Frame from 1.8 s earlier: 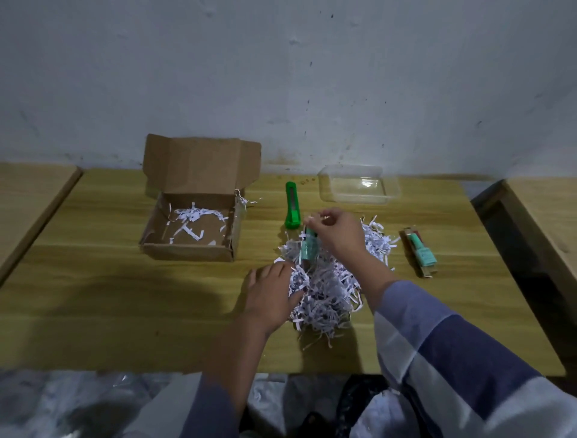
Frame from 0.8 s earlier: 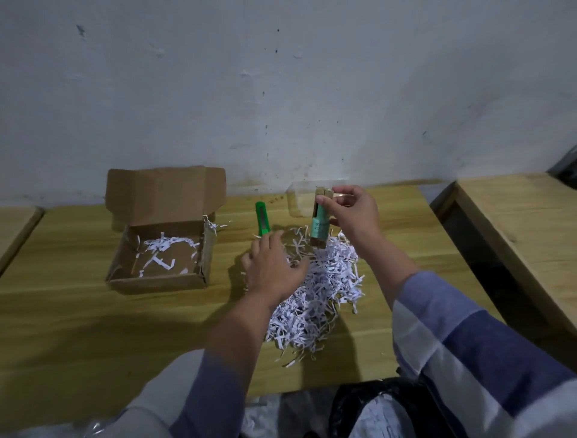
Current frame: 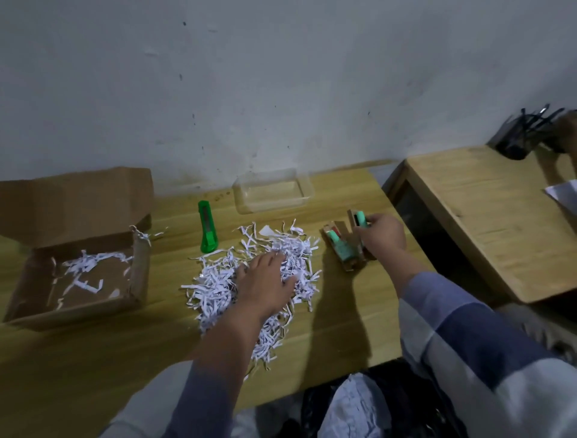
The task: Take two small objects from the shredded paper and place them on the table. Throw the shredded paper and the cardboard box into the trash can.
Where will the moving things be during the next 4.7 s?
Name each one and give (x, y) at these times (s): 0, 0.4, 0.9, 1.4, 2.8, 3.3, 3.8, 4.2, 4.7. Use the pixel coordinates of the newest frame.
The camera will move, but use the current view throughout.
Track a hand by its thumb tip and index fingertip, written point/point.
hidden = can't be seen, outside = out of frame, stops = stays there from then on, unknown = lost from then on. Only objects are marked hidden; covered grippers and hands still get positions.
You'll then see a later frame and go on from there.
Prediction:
teal bottle in cardboard sleeve: (360, 226) (352, 231) (360, 241) stops
pile of shredded paper: (252, 284) (252, 284) (252, 284) (239, 323) (418, 404) (387, 431) (355, 426) (351, 430) (351, 430)
left hand: (296, 270)/(282, 247) (292, 269)/(282, 249) (259, 287)/(240, 262) (252, 350)/(225, 289) outside/(423, 384) outside/(389, 417) outside/(355, 411) outside/(389, 426) (388, 410)/(392, 393)
right hand: (356, 227)/(365, 217) (345, 228)/(356, 219) (265, 244)/(268, 241) (246, 330)/(247, 283) (446, 422)/(438, 381) (409, 437)/(402, 412) (368, 430)/(365, 412) (405, 437)/(395, 420) (431, 410)/(408, 395)

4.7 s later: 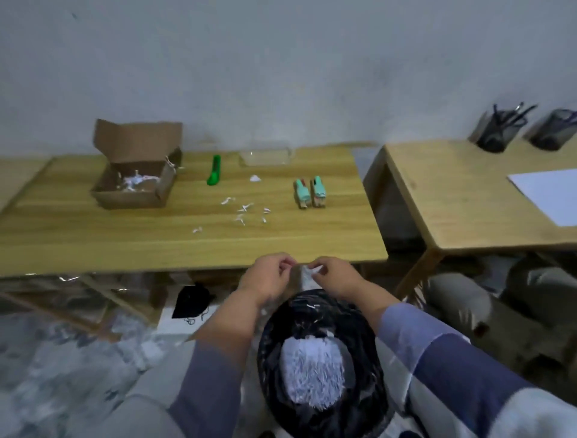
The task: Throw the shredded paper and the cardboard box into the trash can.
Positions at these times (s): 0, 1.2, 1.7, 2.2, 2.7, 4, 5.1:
small paper scraps: (243, 210) (234, 193) (231, 192) (238, 198) (239, 203) (348, 278) hidden
left hand: (286, 267)/(295, 264) (200, 211)/(206, 200) (203, 211)/(206, 198) (202, 211)/(207, 199) (202, 212)/(206, 200) (286, 237)/(287, 219) (277, 236)/(281, 222)
right hand: (315, 273)/(308, 269) (236, 197)/(252, 184) (235, 194)/(239, 195) (238, 197)/(256, 193) (248, 208)/(245, 201) (345, 282)/(347, 283) (339, 284)/(337, 279)

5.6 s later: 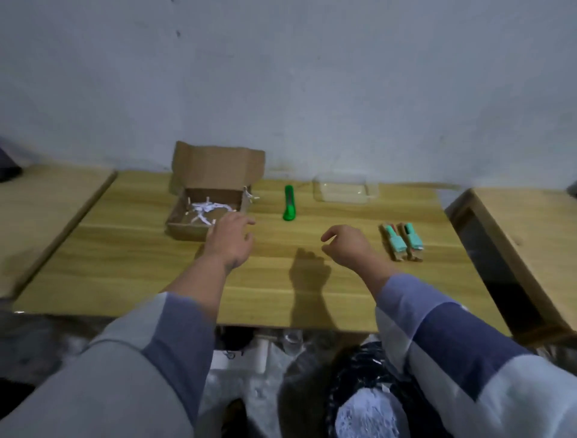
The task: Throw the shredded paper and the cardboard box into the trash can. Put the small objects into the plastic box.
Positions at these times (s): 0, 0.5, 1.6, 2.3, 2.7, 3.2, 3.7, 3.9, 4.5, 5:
open cardboard box: (214, 193) (228, 207) (384, 277) outside (374, 433) (375, 426) (375, 426) (375, 426) (375, 426) hidden
left hand: (249, 231)/(254, 220) (185, 199)/(177, 187) (348, 279)/(348, 247) (405, 427)/(402, 409) (366, 426)/(362, 423) (395, 433)/(389, 421) (380, 353)/(377, 344) (344, 287)/(348, 282) (323, 207)/(312, 195) (343, 193)/(319, 173)
right hand: (325, 247)/(320, 242) (242, 194)/(259, 196) (444, 299)/(440, 275) outside outside outside (456, 382)/(446, 369) (431, 316)/(425, 306) (390, 242)/(423, 233) (389, 235)/(414, 230)

